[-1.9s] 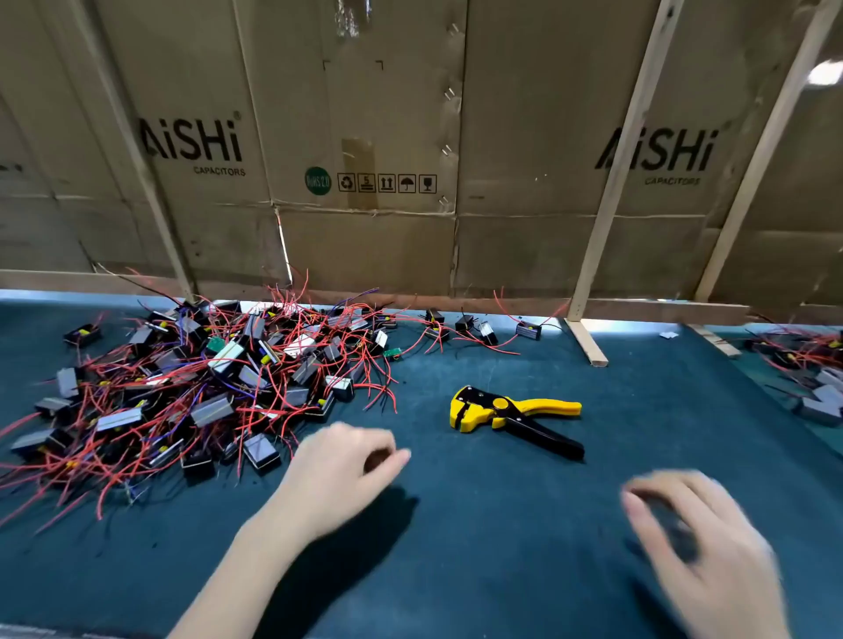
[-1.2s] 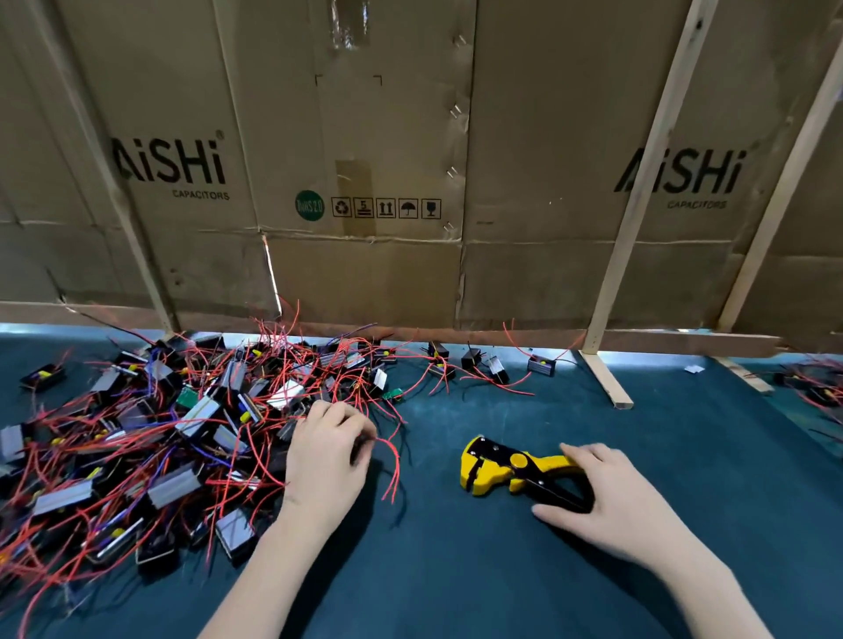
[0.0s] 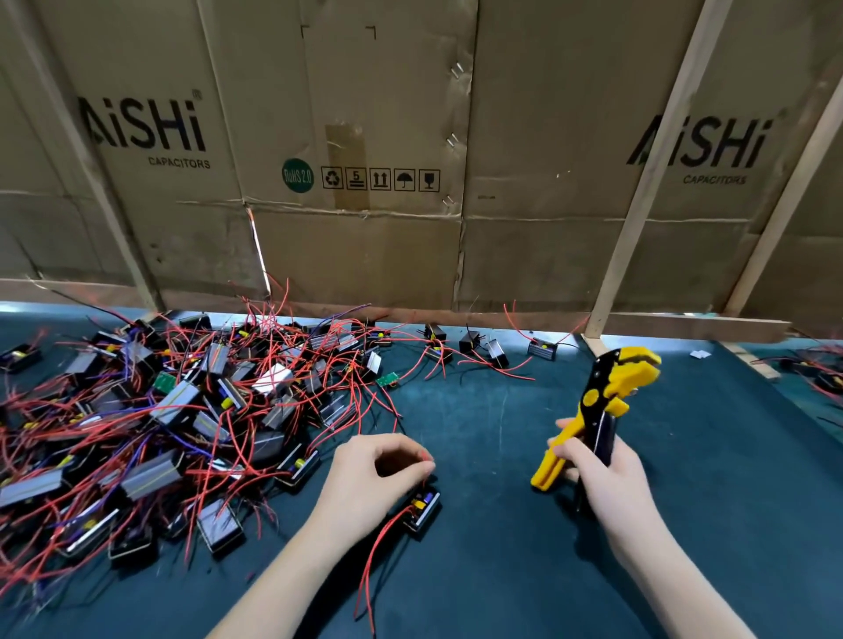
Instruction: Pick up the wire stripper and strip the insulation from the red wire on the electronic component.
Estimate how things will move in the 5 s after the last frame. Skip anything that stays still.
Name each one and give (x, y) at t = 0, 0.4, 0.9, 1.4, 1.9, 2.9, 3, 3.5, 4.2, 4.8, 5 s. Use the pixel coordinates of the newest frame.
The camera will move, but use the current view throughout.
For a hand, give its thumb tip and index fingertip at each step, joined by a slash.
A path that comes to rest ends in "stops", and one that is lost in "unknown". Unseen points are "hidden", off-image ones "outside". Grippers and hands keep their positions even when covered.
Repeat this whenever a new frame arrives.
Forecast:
yellow and black wire stripper: (597, 411) (529, 409) (503, 445) (493, 449) (495, 452) (552, 399) (549, 400) (536, 444) (573, 403) (528, 431) (528, 430)
black component with red wires: (421, 510) (424, 513) (420, 514) (423, 517) (419, 516) hidden hidden hidden hidden (658, 457) (658, 457)
black component with red wires: (298, 465) (298, 465) (298, 465) (298, 465) (298, 465) (298, 465) (298, 465) (362, 472) (447, 481) (427, 524) (430, 529)
left hand: (431, 468)/(434, 469) (434, 477)/(444, 488) (434, 477)/(441, 499) (435, 480)/(442, 507) (437, 478)/(442, 505) (453, 493)/(475, 423) (400, 455)/(417, 415) (348, 431)/(355, 425) (457, 470)/(455, 442) (436, 448)/(439, 446) (444, 459)/(450, 459)
right hand: (554, 448)/(552, 436) (513, 481)/(521, 451) (535, 499)/(555, 460) (522, 494)/(542, 454) (526, 497)/(550, 476) (536, 438)/(566, 424) (522, 444)/(550, 439) (536, 472)/(571, 453) (558, 439)/(593, 428) (537, 473)/(569, 446) (535, 472)/(569, 445)

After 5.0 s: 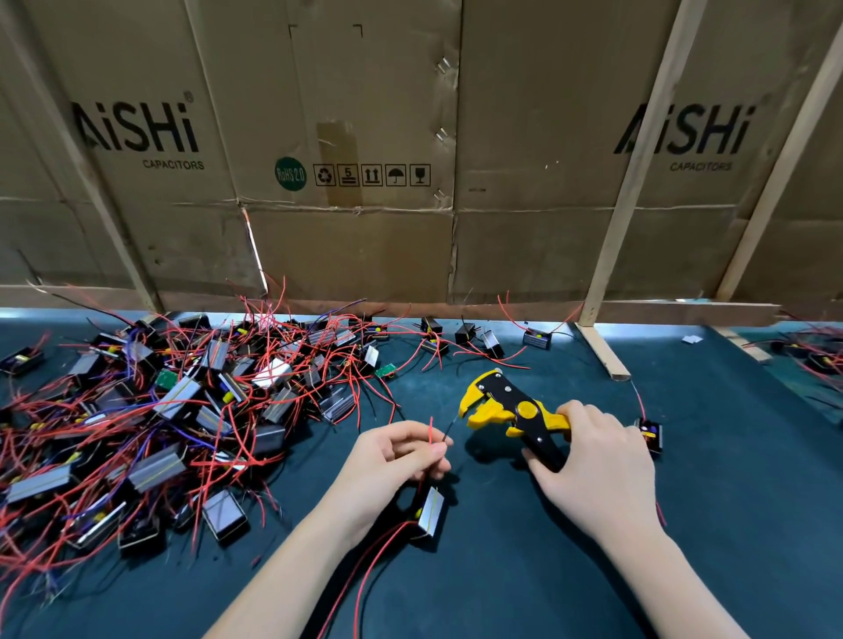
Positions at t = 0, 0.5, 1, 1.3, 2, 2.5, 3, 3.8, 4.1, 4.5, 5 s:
yellow and black wire stripper: (522, 415) (499, 423) (494, 426) (496, 424) (496, 422) (517, 413) (496, 426) (492, 428) (499, 420) (498, 425) (564, 390)
black component with red wires: (428, 511) (403, 508) (406, 512) (405, 511) (406, 516) (410, 520) (411, 520) (410, 528) (416, 546) (416, 538) (413, 533)
left hand: (441, 446)/(447, 446) (425, 437)/(427, 451) (429, 438)/(434, 449) (429, 438)/(433, 451) (429, 440)/(435, 454) (439, 437)/(449, 460) (434, 438)/(444, 461) (434, 446)/(445, 471) (437, 453)/(446, 479) (445, 451)/(448, 472) (429, 452)/(438, 475)
right hand: (531, 457)/(563, 429) (511, 467)/(540, 436) (505, 466)/(537, 446) (507, 466)/(539, 450) (511, 474)/(547, 469) (515, 449)/(556, 430) (497, 466)/(534, 446) (513, 479)/(548, 474) (506, 459)/(542, 440) (507, 459)/(544, 439) (520, 418)/(531, 409)

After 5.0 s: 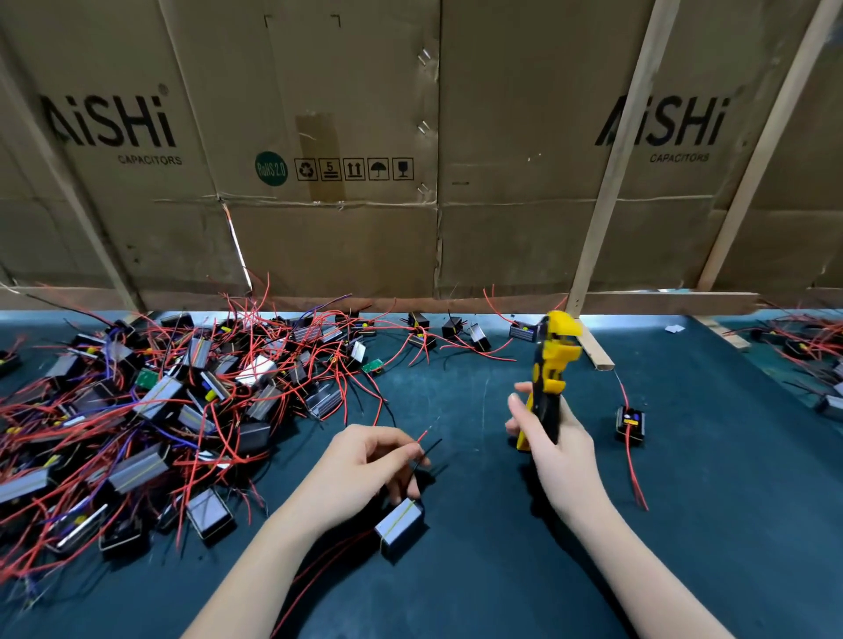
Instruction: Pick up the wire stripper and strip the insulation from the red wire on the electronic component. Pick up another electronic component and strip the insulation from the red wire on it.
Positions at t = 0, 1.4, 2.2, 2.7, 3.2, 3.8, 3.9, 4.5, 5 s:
yellow and black wire stripper: (548, 379) (483, 415) (481, 417) (543, 369) (528, 398) (609, 372) (583, 376) (580, 380) (575, 379)
black component with red wires: (399, 524) (408, 517) (406, 524) (529, 460) hidden hidden hidden hidden hidden
left hand: (415, 444)/(425, 468) (419, 441)/(423, 472) (420, 442)/(422, 471) (478, 475)/(484, 406) (317, 403)/(321, 384) (294, 422)/(299, 409) (311, 418)/(320, 403) (322, 409)/(310, 395) (335, 388)/(329, 379)
right hand: (505, 409)/(516, 399) (506, 467)/(537, 439) (503, 471)/(542, 461) (528, 397)/(571, 391) (502, 413)/(502, 443) (564, 380)/(582, 411) (547, 389)/(576, 420) (544, 390)/(565, 418) (540, 390)/(561, 419)

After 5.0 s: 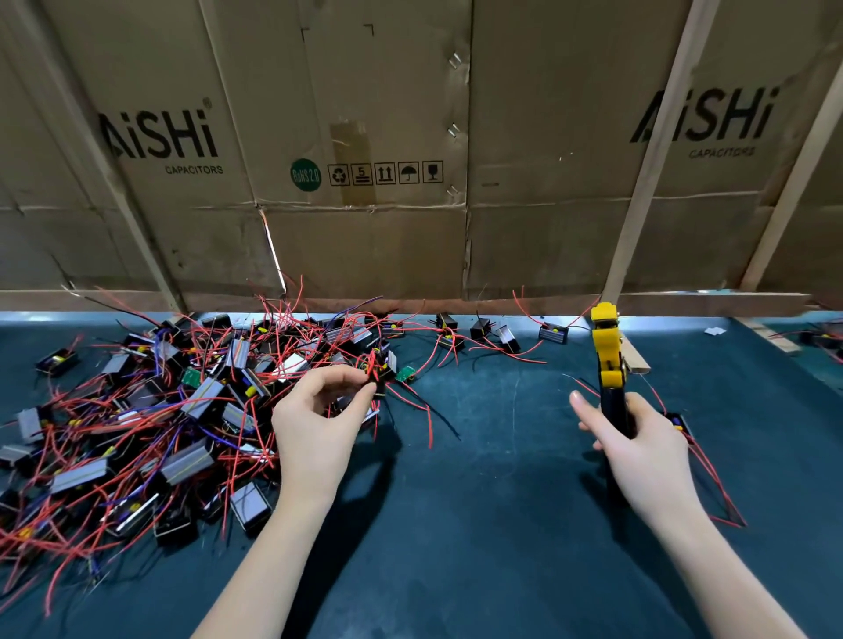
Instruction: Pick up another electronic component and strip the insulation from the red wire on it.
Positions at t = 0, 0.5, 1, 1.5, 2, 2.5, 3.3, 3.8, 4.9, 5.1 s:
yellow and black wire stripper: (611, 382) (606, 380) (598, 380) (588, 383) (535, 419) (520, 425) (547, 408) (578, 392) (540, 418) (464, 522)
black component with red wires: (377, 374) (364, 439) (406, 481) (414, 502) (387, 530) (391, 531) (420, 498) (436, 478) (451, 479) (448, 482)
left hand: (368, 388)/(363, 379) (376, 396)/(365, 361) (418, 438)/(432, 422) (454, 487)/(456, 492) (454, 455)/(451, 468) (454, 453)/(454, 469) (409, 429)/(420, 427) (454, 491)/(450, 469) (443, 438)/(449, 455) (438, 434)/(435, 448)
right hand: (575, 393)/(596, 423) (569, 397)/(597, 428) (565, 402)/(596, 430) (560, 413)/(602, 431) (542, 462)/(580, 435) (528, 466)/(564, 440) (547, 445)/(592, 434) (556, 422)/(603, 436) (532, 443)/(474, 470) (480, 566)/(444, 582)

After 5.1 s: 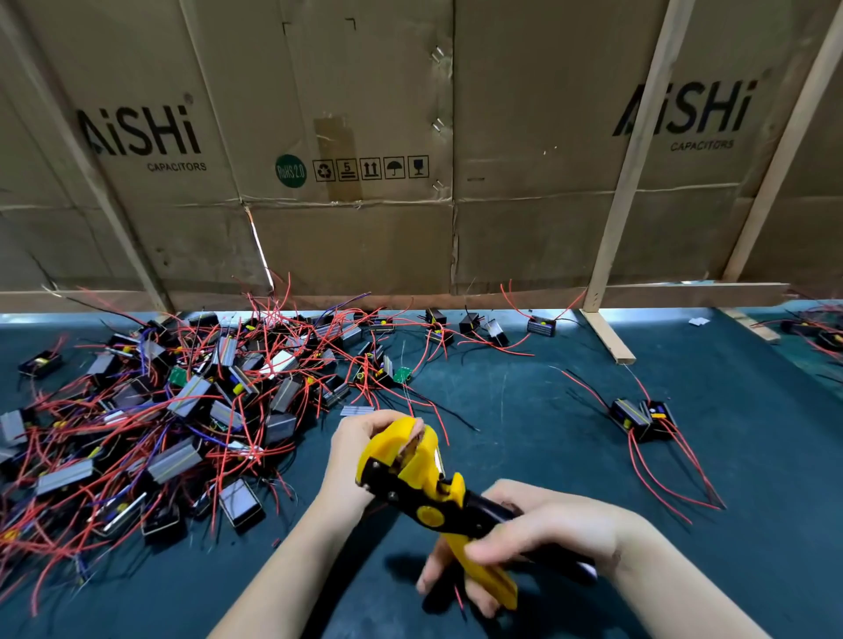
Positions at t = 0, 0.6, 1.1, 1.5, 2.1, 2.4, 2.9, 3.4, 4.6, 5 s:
yellow and black wire stripper: (450, 511) (543, 410) (517, 419) (509, 422) (503, 425) (502, 424) (500, 424) (503, 421) (498, 424) (499, 427)
black component with red wires: (436, 474) (427, 482) (427, 490) (425, 496) (421, 495) (420, 495) (421, 493) (422, 493) (424, 500) (423, 502)
left hand: (426, 427)/(423, 441) (429, 430)/(428, 436) (446, 448)/(448, 460) (444, 451)/(440, 466) (441, 447)/(439, 466) (442, 451)/(438, 468) (439, 448)/(438, 466) (439, 446)/(439, 465) (444, 450)/(454, 466) (444, 452)/(454, 470)
right hand: (465, 553)/(432, 570) (541, 447)/(576, 430) (532, 461)/(563, 438) (528, 466)/(555, 437) (522, 467)/(554, 448) (517, 464)/(554, 448) (519, 465)/(553, 448) (530, 473)/(557, 456) (510, 458)/(539, 434) (518, 465)/(547, 449)

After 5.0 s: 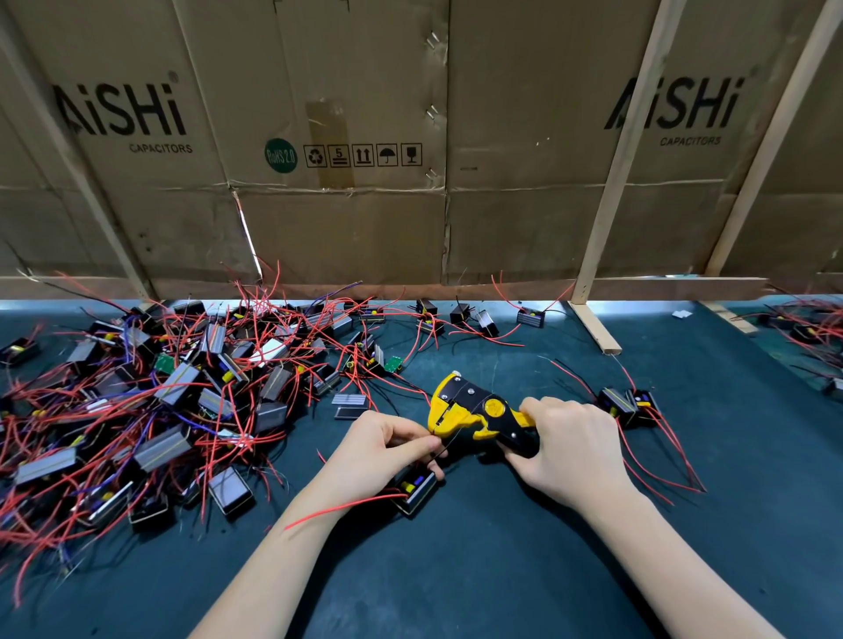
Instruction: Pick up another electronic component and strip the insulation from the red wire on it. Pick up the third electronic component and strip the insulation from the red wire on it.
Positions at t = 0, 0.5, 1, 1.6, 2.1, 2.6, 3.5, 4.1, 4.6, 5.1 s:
yellow and black wire stripper: (490, 415) (489, 399) (581, 348) (537, 400) (580, 371) (563, 376) (552, 369) (548, 373) (506, 393) (502, 398)
black component with red wires: (415, 489) (414, 491) (510, 468) (588, 455) (657, 442) stops
black component with red wires: (275, 383) (275, 383) (275, 383) (279, 376) (282, 371) (452, 454) (444, 448) (447, 470) (431, 488) (427, 492)
left hand: (436, 439)/(445, 457) (439, 442)/(445, 460) (465, 446)/(486, 416) (318, 387)/(319, 361) (283, 390)/(270, 362) (425, 452)/(460, 440) (449, 438)/(457, 417) (470, 431)/(481, 433) (449, 426)/(450, 442) (440, 429)/(448, 443)
right hand: (507, 453)/(536, 436) (501, 425)/(536, 401) (557, 374)/(593, 370) (506, 425)/(546, 440) (539, 374)/(538, 399) (530, 402)/(519, 373) (529, 393)/(562, 399) (544, 399)/(592, 397) (521, 423)/(560, 401) (518, 434)/(554, 412)

